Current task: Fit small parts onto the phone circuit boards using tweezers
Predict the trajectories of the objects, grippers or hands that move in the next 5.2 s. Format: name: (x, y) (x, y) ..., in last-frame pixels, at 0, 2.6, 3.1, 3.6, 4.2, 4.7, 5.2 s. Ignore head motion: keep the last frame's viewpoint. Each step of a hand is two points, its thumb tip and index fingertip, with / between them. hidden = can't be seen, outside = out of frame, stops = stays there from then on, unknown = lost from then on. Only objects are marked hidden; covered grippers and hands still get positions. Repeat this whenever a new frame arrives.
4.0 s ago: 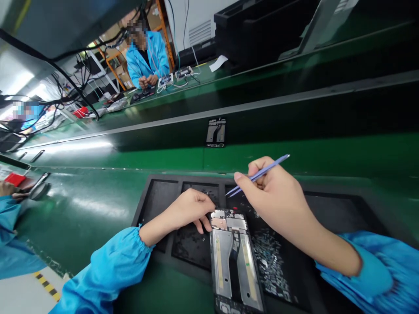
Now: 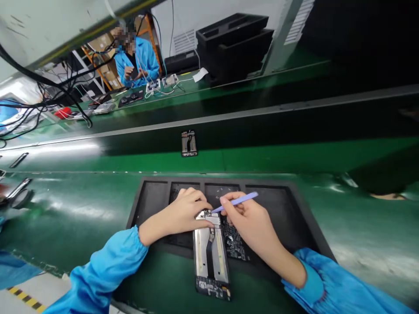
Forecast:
blue tweezers: (234, 202) (255, 188) (254, 198) (231, 195) (205, 192) (218, 182) (209, 190)
open phone chassis: (211, 255) hidden hidden (231, 266) (234, 261) stops
right hand: (221, 198)/(223, 202) (240, 191)/(243, 197) (240, 203)/(234, 200) unknown

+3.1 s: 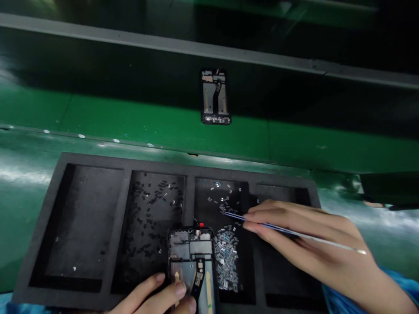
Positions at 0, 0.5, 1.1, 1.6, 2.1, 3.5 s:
blue tweezers: (291, 232) (257, 231) (207, 231) (255, 222) (205, 208) (210, 213)
open phone chassis: hidden (202, 269) (206, 262) (206, 261) (205, 260) (183, 266)

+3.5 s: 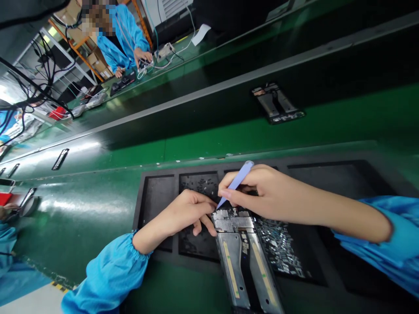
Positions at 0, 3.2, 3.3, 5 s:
open phone chassis: (245, 264) (209, 138) stops

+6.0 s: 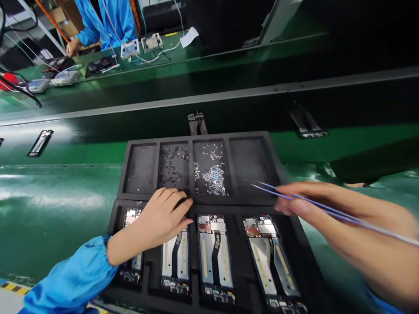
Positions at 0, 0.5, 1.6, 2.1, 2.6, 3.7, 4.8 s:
blue tweezers: (334, 212) (237, 177) (240, 176) (239, 177) (239, 202) hidden (240, 212)
left hand: (189, 218)/(190, 203) (186, 209)/(186, 192) (184, 206)/(185, 191) (185, 206)/(185, 191) (185, 205)/(184, 192) (186, 209)/(185, 193) (187, 211)/(186, 194)
right hand: (273, 191)/(267, 187) (219, 179)/(222, 183) (221, 181)/(225, 183) (221, 183)/(223, 186) (226, 198)/(220, 195) unknown

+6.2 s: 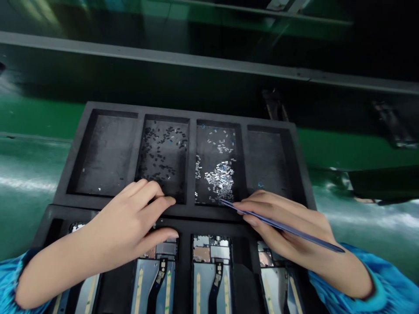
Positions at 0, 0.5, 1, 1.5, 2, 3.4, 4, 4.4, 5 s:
blue tweezers: (282, 226) (260, 248) (271, 233) (406, 290) (358, 266) (411, 268) (284, 203) (259, 236) (249, 235)
left hand: (174, 227)/(176, 201) (174, 229)/(175, 201) (174, 230)/(172, 202) (173, 232)/(173, 201) (179, 234)/(175, 203) (178, 233)/(174, 201) (173, 230)/(174, 201) stops
right hand: (248, 215)/(234, 209) (233, 225)/(221, 214) (244, 219)/(231, 215) (361, 269)/(373, 294) (339, 264)/(305, 257) (333, 244)/(327, 250) (256, 199)/(253, 196) (247, 227)/(227, 212) (236, 222)/(223, 214)

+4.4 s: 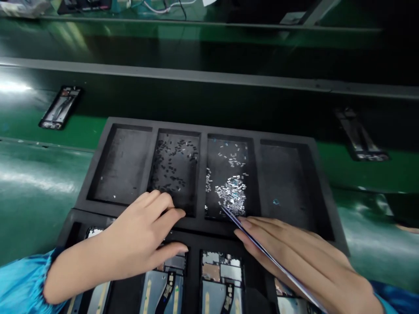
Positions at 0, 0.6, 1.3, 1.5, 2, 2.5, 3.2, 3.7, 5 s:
blue tweezers: (274, 260) (262, 257) (235, 256) (336, 271) (164, 247) (159, 255) (161, 266) (167, 271) (172, 276)
left hand: (185, 243)/(184, 214) (184, 242)/(184, 214) (174, 233)/(180, 215) (166, 266)/(167, 238) outside/(155, 301) outside/(154, 303) outside/(155, 302) outside/(157, 300) outside/(155, 301)
right hand: (261, 248)/(239, 230) (249, 242)/(234, 232) (228, 247)/(219, 234) (298, 266)/(269, 254) (152, 249)/(152, 259) (145, 256)/(146, 258) (148, 259)/(142, 262) (152, 262)/(147, 260) (157, 264)/(148, 260)

